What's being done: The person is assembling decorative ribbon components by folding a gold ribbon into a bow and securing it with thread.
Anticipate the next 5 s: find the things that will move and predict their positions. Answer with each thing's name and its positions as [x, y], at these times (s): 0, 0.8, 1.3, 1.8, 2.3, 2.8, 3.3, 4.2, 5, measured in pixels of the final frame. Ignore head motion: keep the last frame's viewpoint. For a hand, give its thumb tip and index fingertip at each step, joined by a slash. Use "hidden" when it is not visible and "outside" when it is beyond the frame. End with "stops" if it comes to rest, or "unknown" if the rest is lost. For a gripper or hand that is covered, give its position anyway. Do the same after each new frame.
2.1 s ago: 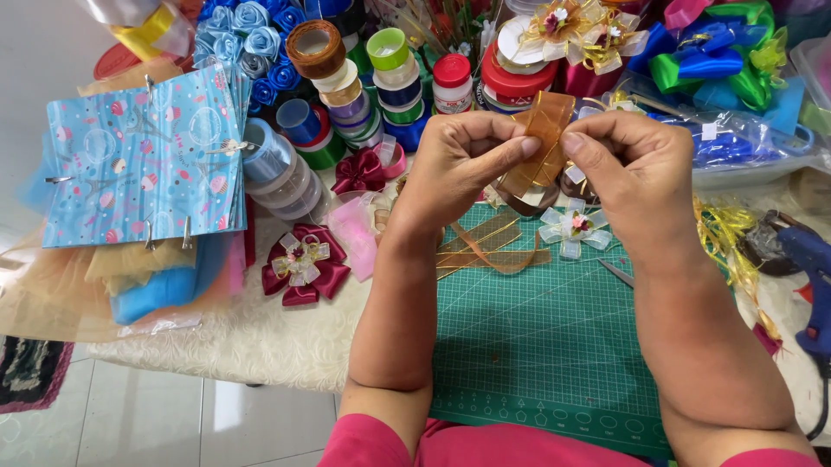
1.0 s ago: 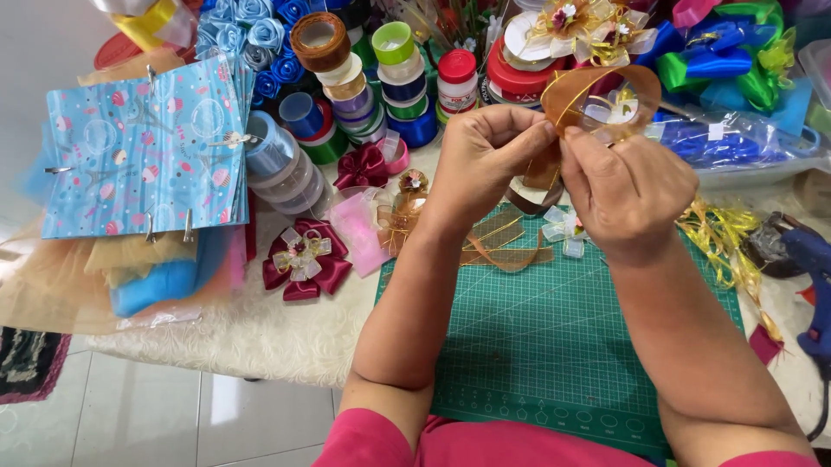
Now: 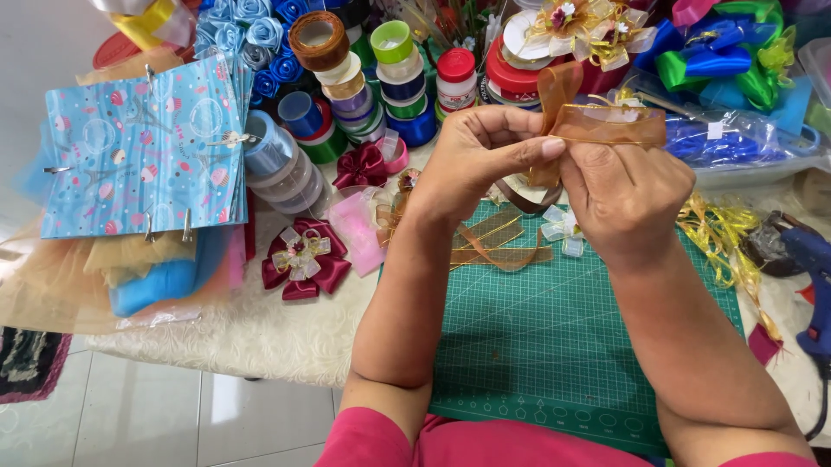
gold ribbon bow: [566, 125] [550, 118] [534, 125] [565, 131] [568, 145] [567, 150] [577, 150] [576, 136] [581, 125]
left hand: [556, 145]/[558, 145] [537, 114]/[540, 110] [524, 110]/[529, 122] [560, 132]/[564, 139] [569, 154]/[562, 167] [566, 166]/[568, 165] [569, 174]/[569, 164] [569, 146]/[563, 163] [579, 139]/[570, 94]
right hand: [558, 139]/[569, 133] [564, 140]/[550, 131] [557, 168]/[577, 131] [582, 141]/[593, 143] [581, 151]/[596, 148] [581, 159]/[590, 156] [576, 150]/[594, 150] [574, 153]/[575, 137] [575, 133]/[578, 123]

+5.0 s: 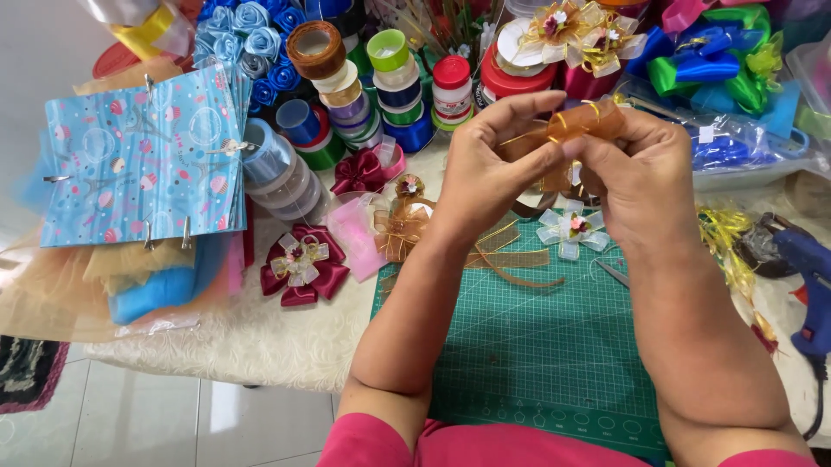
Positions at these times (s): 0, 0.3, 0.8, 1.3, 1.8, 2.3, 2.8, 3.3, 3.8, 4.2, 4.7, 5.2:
gold ribbon bow: [571, 130] [584, 112] [571, 114] [372, 109] [416, 101] [494, 85] [526, 98] [450, 75] [388, 64] [444, 69] [555, 101] [517, 89]
gold sheer ribbon strip: [504, 274] [504, 274] [504, 274] [504, 274] [484, 265] [544, 165] [532, 184] [485, 156] [493, 104] [609, 99] [545, 178] [520, 169]
left hand: [569, 144]/[560, 100] [577, 132]/[543, 79] [558, 127]/[506, 70] [390, 94]/[336, 53] [430, 96]/[384, 53] [480, 96]/[461, 55] [508, 112]/[496, 59] [445, 85]/[416, 49] [386, 77]/[364, 55] [441, 83]/[425, 66] [543, 113]/[550, 91] [509, 100]/[500, 77]
right hand: [565, 137]/[569, 128] [592, 120]/[593, 122] [576, 125]/[579, 127] [474, 243]/[495, 238] [484, 242]/[483, 251] [568, 147]/[559, 148] [549, 154]/[541, 161] [506, 191]/[501, 194] [588, 119]/[586, 113] [677, 76]/[689, 78] [575, 164]/[574, 155] [564, 207]/[557, 203]

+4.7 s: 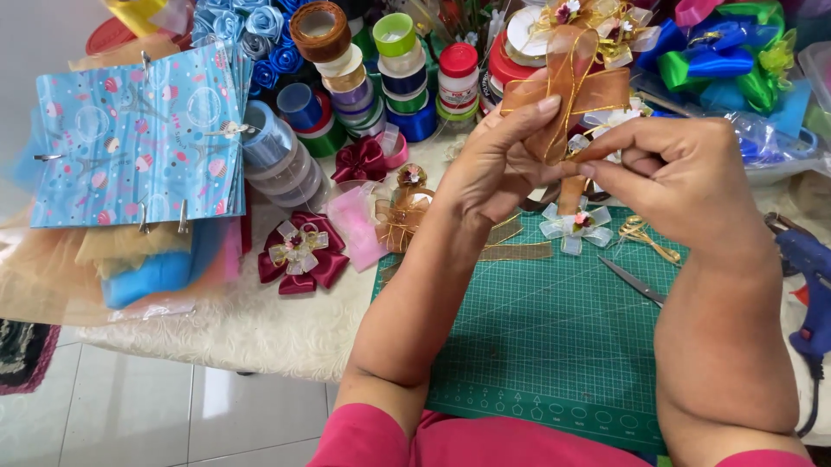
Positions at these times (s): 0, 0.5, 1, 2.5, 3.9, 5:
gold ribbon bow: [566, 93] [526, 80] [559, 97] [477, 63] [480, 69] [526, 88]
gold sheer ribbon strip: [569, 171] [543, 162] [542, 157] [500, 132] [504, 167] [535, 150]
left hand: [555, 105]/[562, 83] [519, 91]/[509, 67] [546, 106]/[545, 73] [469, 74]/[475, 61] [466, 82]/[482, 50] [512, 96]/[512, 60]
right hand: [584, 159]/[583, 150] [571, 203]/[564, 199] [554, 166]/[553, 160] [574, 171]/[581, 162] [507, 176]/[511, 179] [540, 140]/[541, 147]

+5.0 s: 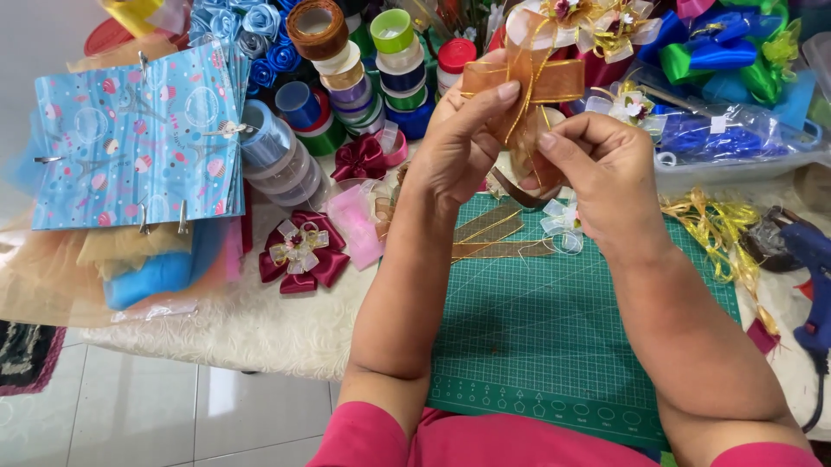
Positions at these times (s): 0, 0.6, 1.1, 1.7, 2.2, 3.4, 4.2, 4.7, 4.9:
gold ribbon bow: [525, 83] [556, 155] [555, 169] [558, 178] [570, 183] [558, 128] [563, 151] [554, 137] [553, 137]
gold sheer ribbon strip: [532, 145] [560, 112] [558, 133] [563, 127] [577, 135] [555, 171] [565, 190] [555, 179] [554, 179]
left hand: [510, 91]/[510, 54] [555, 169]/[540, 108] [551, 183]/[554, 89] [563, 191]/[567, 140] [558, 189]/[570, 162] [552, 133]/[525, 97] [557, 159]/[540, 115] [544, 144]/[527, 104] [545, 145]/[526, 104]
right hand: [539, 136]/[539, 142] [568, 130]/[559, 136] [578, 137]/[565, 143] [578, 131]/[570, 138] [585, 110]/[573, 152] [557, 152]/[559, 136] [549, 186]/[550, 172] [556, 175]/[550, 159] [558, 168]/[553, 152]

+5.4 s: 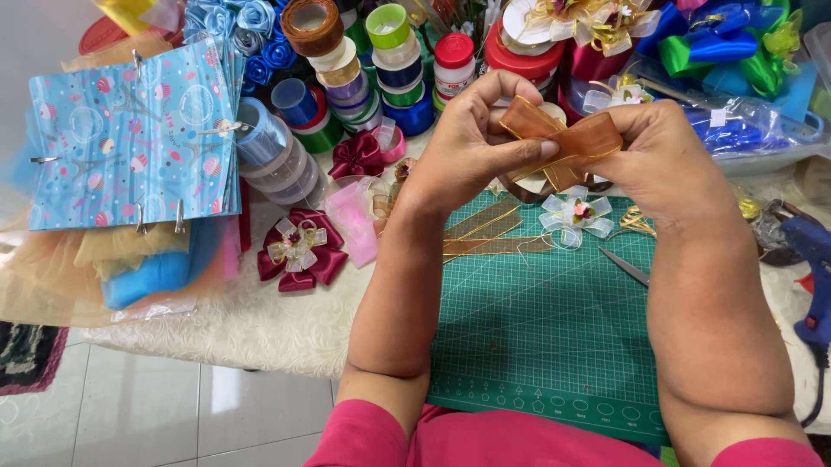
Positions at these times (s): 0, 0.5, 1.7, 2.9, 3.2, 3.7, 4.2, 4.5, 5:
gold ribbon bow: [558, 143] [550, 129] [592, 98] [565, 99] [568, 100] [570, 97] [565, 93] [559, 91] [561, 83]
gold sheer ribbon strip: [564, 173] [559, 165] [655, 79] [613, 81] [614, 79] [618, 74] [607, 73] stops
left hand: [552, 150]/[536, 107] [544, 137]/[523, 94] [589, 118]/[549, 78] [574, 122]/[546, 67] [581, 131]/[549, 46] [585, 126]/[544, 36] [561, 117]/[528, 31] [555, 113]/[521, 32] [562, 101]/[518, 30]
right hand: [553, 156]/[555, 148] [560, 142]/[554, 123] [605, 96]/[611, 117] [607, 128]/[585, 118] [611, 117]/[582, 107] [612, 104]/[582, 99] [600, 104]/[575, 92] [600, 111]/[571, 92] [597, 113]/[573, 86]

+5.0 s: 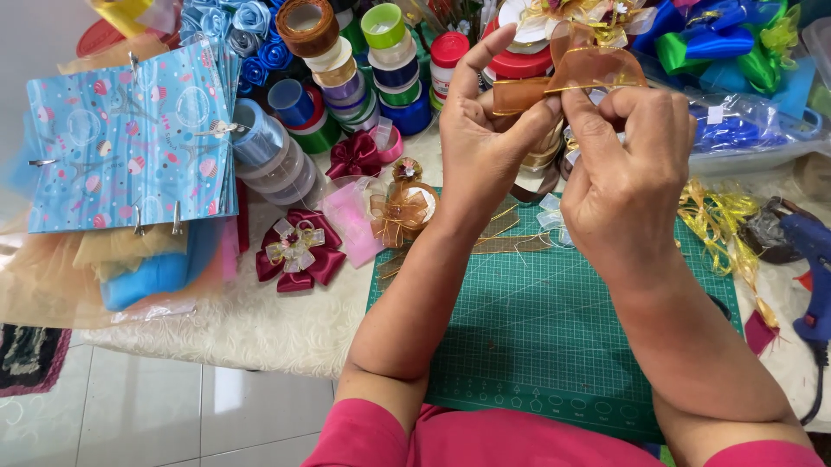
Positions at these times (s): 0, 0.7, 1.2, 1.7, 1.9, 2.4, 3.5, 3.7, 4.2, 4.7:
gold ribbon bow: [556, 83] [542, 90] [541, 89] [571, 114] [576, 114] [574, 114] [576, 127] [575, 118] stops
gold sheer ribbon strip: [599, 69] [560, 108] [564, 107] [592, 106] [596, 103] [593, 99] [584, 132] [577, 126] [578, 121] [588, 121]
left hand: [557, 101]/[512, 30] [547, 99]/[501, 33] [547, 100]/[503, 30] [573, 131]/[548, 39] [583, 135]/[554, 40] [583, 137]/[556, 43] [582, 142]/[552, 44] [576, 139]/[543, 46] [569, 134]/[527, 39] [559, 129]/[523, 35]
right hand: [591, 113]/[567, 86] [573, 123]/[619, 67] [568, 144]/[582, 131] [597, 112]/[618, 106] [601, 109]/[623, 104] [600, 109]/[623, 110] [637, 105]/[634, 49] [604, 142]/[585, 92] [575, 132]/[575, 109] [582, 116]/[585, 92]

